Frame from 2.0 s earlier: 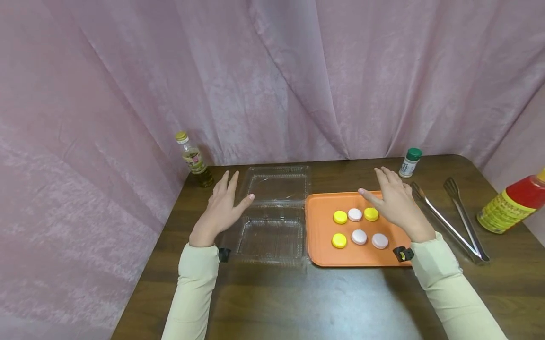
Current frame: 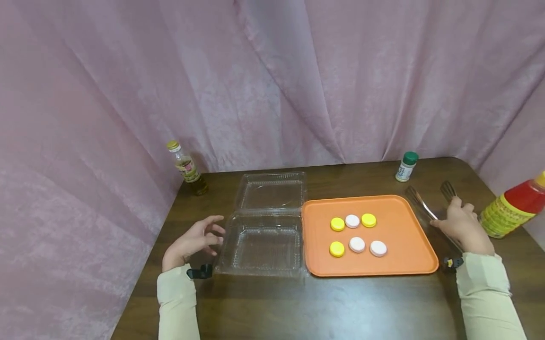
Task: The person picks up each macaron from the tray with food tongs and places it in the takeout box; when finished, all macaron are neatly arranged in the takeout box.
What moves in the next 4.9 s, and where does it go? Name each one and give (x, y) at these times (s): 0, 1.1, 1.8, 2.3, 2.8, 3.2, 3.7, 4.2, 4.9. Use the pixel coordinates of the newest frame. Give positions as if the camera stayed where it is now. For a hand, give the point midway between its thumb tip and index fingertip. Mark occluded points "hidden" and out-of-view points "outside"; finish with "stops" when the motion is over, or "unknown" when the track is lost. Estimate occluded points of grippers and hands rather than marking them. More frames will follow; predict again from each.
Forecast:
metal food tongs: (448, 223) (438, 211) (425, 217) (418, 231) (414, 231) (412, 231) (409, 225) (401, 221) (368, 219)
yellow macaron: (369, 220) (369, 220) (369, 220) (369, 220) (369, 220) (368, 220) (365, 213) (355, 209) (326, 210)
left hand: (222, 228) (222, 237) (223, 237) (223, 239) stops
right hand: (441, 212) (430, 207) (402, 209) (397, 226) (399, 230) (402, 233) (400, 227) (390, 222) (360, 219)

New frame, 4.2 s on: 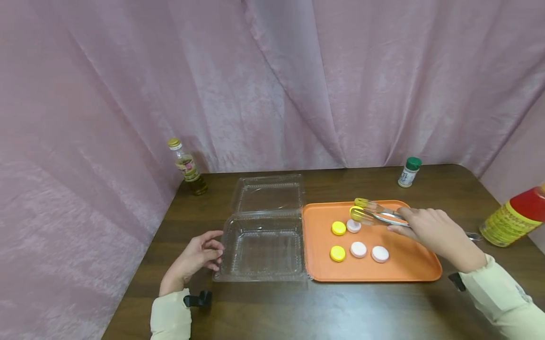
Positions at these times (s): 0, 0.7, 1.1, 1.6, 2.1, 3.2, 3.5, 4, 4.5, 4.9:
metal food tongs: (408, 223) (377, 218) (359, 218) (340, 222) (329, 223) (328, 219) (338, 216) (356, 221) (380, 227) (391, 231)
yellow macaron: (357, 212) (328, 212) (311, 215) (294, 223) (287, 233) (288, 241) stops
right hand: (393, 227) (363, 222) (344, 223) (326, 227) (316, 233) (316, 230) (325, 225) (342, 226) (363, 229) (374, 232)

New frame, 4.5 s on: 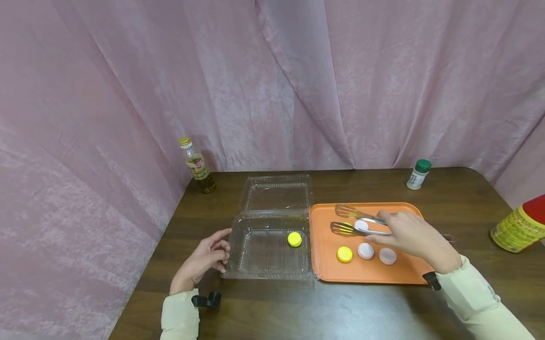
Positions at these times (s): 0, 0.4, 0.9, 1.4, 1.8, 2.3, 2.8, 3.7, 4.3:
metal food tongs: (387, 229) (399, 233) (408, 234) (407, 234) (403, 230) (387, 224) (364, 224) (332, 228) (317, 229)
pale pink macaron: (361, 227) (361, 227) (361, 227) (360, 226) (356, 220) (339, 218) (315, 219) (286, 229) (275, 236)
right hand: (370, 230) (381, 234) (392, 237) (392, 236) (389, 233) (371, 229) (349, 230) (319, 234) (306, 238)

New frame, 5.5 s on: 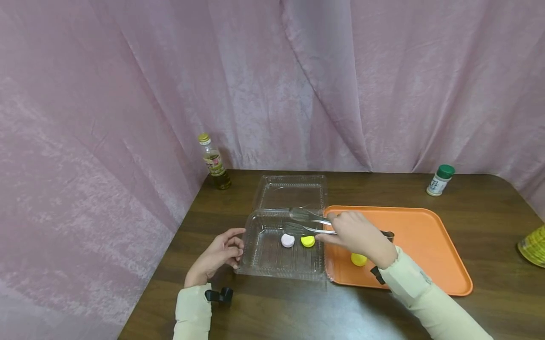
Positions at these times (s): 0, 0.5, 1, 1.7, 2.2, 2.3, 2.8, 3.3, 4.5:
metal food tongs: (336, 228) (356, 229) (373, 233) (396, 238) (409, 241) (408, 241) (406, 237) (391, 225) (347, 217)
yellow macaron: (360, 232) (360, 232) (360, 232) (360, 232) (361, 231) (360, 230) (357, 227) (344, 214) (301, 209)
right hand: (322, 234) (341, 234) (357, 235) (381, 238) (392, 244) (392, 243) (389, 241) (376, 232) (331, 221)

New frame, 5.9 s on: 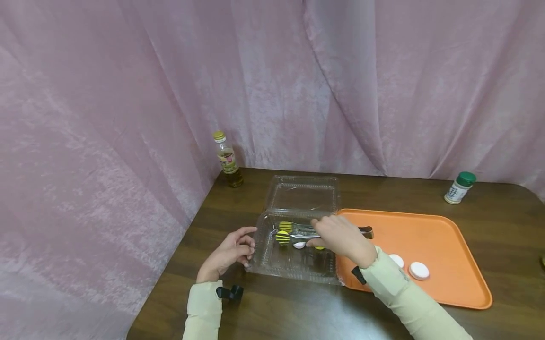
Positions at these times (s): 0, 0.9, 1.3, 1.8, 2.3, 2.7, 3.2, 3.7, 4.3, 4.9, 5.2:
metal food tongs: (323, 233) (320, 234) (328, 234) (348, 232) (366, 235) (384, 238) (403, 245) (419, 258) (431, 266) (428, 265) (423, 259)
yellow macaron: (372, 262) (372, 262) (372, 262) (372, 262) (372, 262) (372, 262) (372, 262) (372, 262) (372, 262) (369, 259) (365, 253)
right hand: (311, 241) (307, 241) (316, 240) (331, 233) (347, 234) (362, 233) (384, 247) (397, 258) (406, 267) (405, 267) (402, 261)

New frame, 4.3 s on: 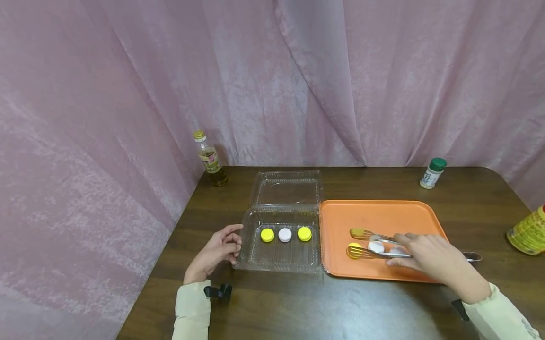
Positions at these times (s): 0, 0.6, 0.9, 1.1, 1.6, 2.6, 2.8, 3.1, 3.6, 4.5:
metal food tongs: (407, 249) (404, 249) (399, 243) (395, 237) (378, 225) (326, 223) (323, 226) (314, 233) (307, 244) (307, 243)
yellow macaron: (354, 250) (351, 248) (346, 242) (344, 235) (323, 222) (275, 225) (273, 228) (269, 237) (265, 250) (265, 252)
right hand: (385, 252) (384, 252) (380, 247) (378, 241) (359, 230) (310, 226) (306, 230) (303, 240) (295, 253) (294, 251)

